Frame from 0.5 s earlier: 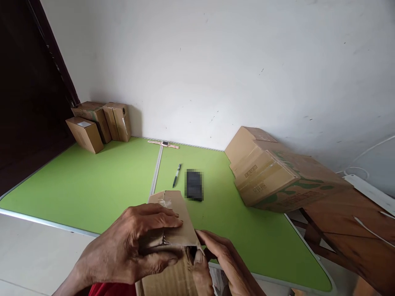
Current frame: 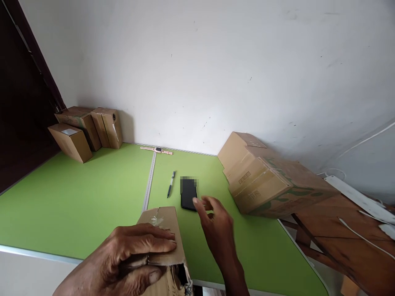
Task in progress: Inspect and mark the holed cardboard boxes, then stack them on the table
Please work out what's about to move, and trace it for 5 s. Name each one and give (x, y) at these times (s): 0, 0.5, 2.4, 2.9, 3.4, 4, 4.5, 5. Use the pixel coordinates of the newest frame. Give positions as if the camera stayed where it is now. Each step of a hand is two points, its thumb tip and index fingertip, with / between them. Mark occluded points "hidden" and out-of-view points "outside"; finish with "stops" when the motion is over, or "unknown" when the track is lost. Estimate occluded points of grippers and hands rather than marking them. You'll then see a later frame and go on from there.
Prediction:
plain cardboard box with torn corner: (164, 255) (162, 258) (142, 280) (141, 282) (153, 274) (154, 255) (159, 289) (161, 235)
black smartphone: (189, 193) (191, 200) hidden hidden hidden (186, 204) (186, 207) (188, 201)
left hand: (147, 272)/(162, 243) outside/(166, 245) (161, 252)/(167, 228) (160, 251)/(168, 224) (151, 249)/(159, 223) (142, 251)/(149, 218) (160, 250)/(165, 221) (125, 230)/(132, 205)
right hand: (194, 205)/(197, 204) (185, 203)/(199, 201) unknown

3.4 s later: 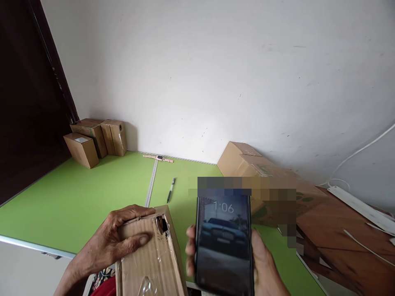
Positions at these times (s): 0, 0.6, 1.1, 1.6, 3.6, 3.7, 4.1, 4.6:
plain cardboard box with torn corner: (150, 257) (154, 240) (154, 264) (162, 235) hidden hidden hidden hidden
flat brown box with white label and round hole: (81, 150) (81, 150) (81, 150) (81, 150) (81, 150) (81, 150) (86, 150) (106, 157)
left hand: (149, 235)/(157, 216) (141, 240)/(148, 214) (156, 236)/(162, 214) (127, 223)/(134, 205) (118, 173)/(118, 173) (97, 164)/(94, 162) (74, 141)/(70, 141) (85, 162)/(94, 168)

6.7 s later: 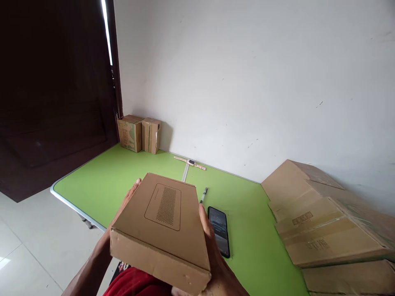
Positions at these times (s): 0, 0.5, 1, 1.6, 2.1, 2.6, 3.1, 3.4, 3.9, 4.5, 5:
flat brown box with white label and round hole: hidden (174, 236) (173, 211) (192, 282) (183, 278) (185, 272) (184, 261) (179, 261) (177, 271) stops
black and clear pen: (203, 196) (203, 196) (203, 196) (203, 196) (203, 196) (203, 196) (204, 196) (211, 193) (216, 272) (225, 274) (219, 281)

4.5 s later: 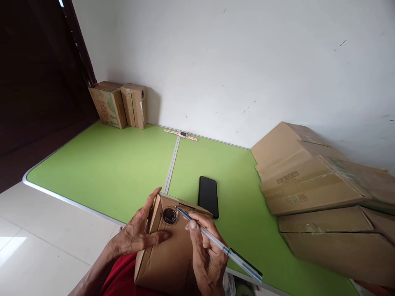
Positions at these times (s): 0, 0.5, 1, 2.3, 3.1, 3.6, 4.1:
flat brown box with white label and round hole: (170, 245) (171, 246) (174, 241) (173, 232) (208, 225) (153, 257) (159, 243)
black smartphone: (208, 197) (208, 197) (208, 197) (207, 192) (196, 212) (183, 237) (200, 236)
black and clear pen: (218, 243) (213, 249) (218, 162) (187, 166) stops
left hand: (168, 233)/(159, 187) (167, 232)/(158, 186) (163, 230)/(154, 188) (159, 227)/(150, 189) (166, 244)/(168, 190) (168, 233)/(160, 189) (164, 229)/(155, 189)
right hand: (192, 222)/(186, 216) (185, 234)/(180, 231) (201, 165)/(197, 170) (200, 196)/(206, 195) unknown

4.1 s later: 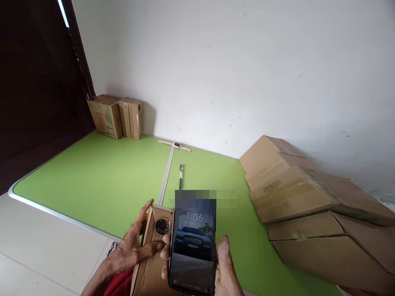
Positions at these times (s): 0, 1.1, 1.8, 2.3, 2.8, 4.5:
flat brown box with white label and round hole: (153, 257) (172, 244) outside outside hidden hidden
taped cardboard box with round hole: (131, 118) (131, 118) (131, 118) (131, 118) (131, 118) (165, 206)
black smartphone: (193, 244) (195, 197) (197, 199) stops
left hand: (159, 240)/(150, 199) (159, 228)/(151, 203) outside/(278, 256) outside/(329, 251) (202, 210)/(195, 184) (140, 199)/(157, 200)
right hand: (224, 233)/(181, 233) (196, 197)/(198, 199) unknown

